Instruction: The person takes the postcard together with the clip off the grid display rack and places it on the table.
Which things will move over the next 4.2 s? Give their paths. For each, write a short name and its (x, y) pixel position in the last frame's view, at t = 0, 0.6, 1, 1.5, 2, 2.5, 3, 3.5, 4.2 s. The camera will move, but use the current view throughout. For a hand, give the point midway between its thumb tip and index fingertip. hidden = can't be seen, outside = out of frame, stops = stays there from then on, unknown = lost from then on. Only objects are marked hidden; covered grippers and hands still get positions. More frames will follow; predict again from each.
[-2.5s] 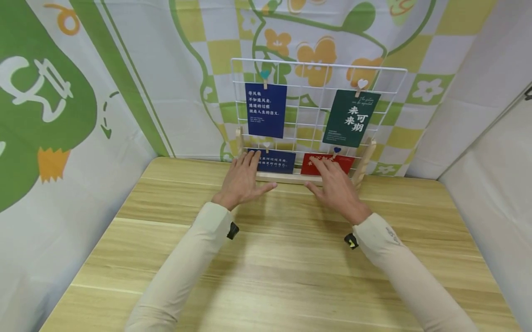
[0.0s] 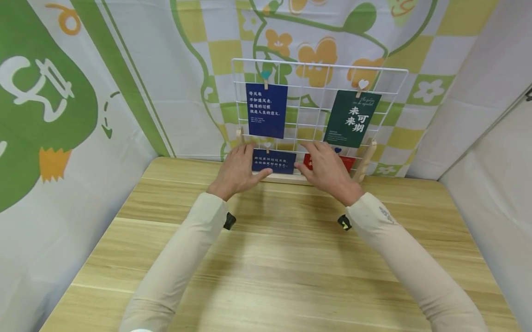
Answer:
left hand: (255, 157) (255, 153) (252, 149) (250, 146) (249, 143) (248, 142) (248, 141) (247, 139) (245, 137)
right hand: (290, 155) (289, 150) (287, 146) (284, 143) (282, 140) (279, 137) (277, 133) (274, 130) (272, 124)

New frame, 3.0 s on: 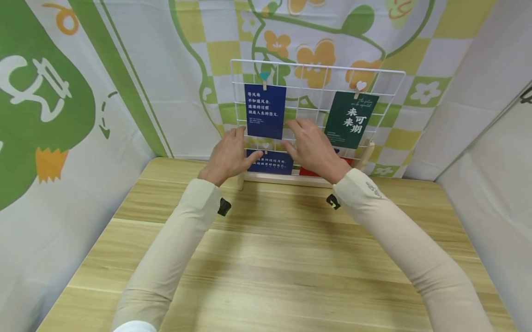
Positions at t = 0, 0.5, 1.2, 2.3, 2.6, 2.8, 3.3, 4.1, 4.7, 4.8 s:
left hand: (246, 141) (245, 139) (244, 137) (244, 134) (244, 134) (243, 133) (243, 132) stops
right hand: (276, 134) (272, 131) (271, 125) (271, 117) unknown

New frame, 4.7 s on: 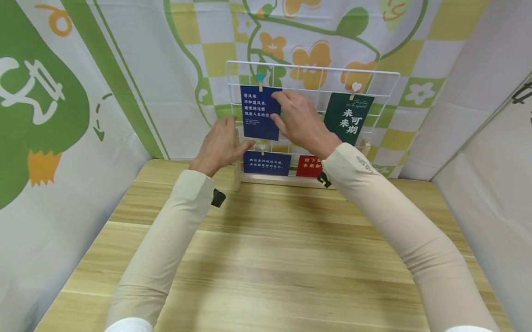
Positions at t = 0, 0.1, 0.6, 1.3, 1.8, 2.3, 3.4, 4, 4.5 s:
left hand: (238, 130) (237, 129) (238, 127) (238, 126) (237, 125) (236, 124) (236, 120) stops
right hand: (265, 107) (265, 106) (263, 104) (261, 99) (259, 97) (260, 93) (255, 87) (251, 84) (250, 83)

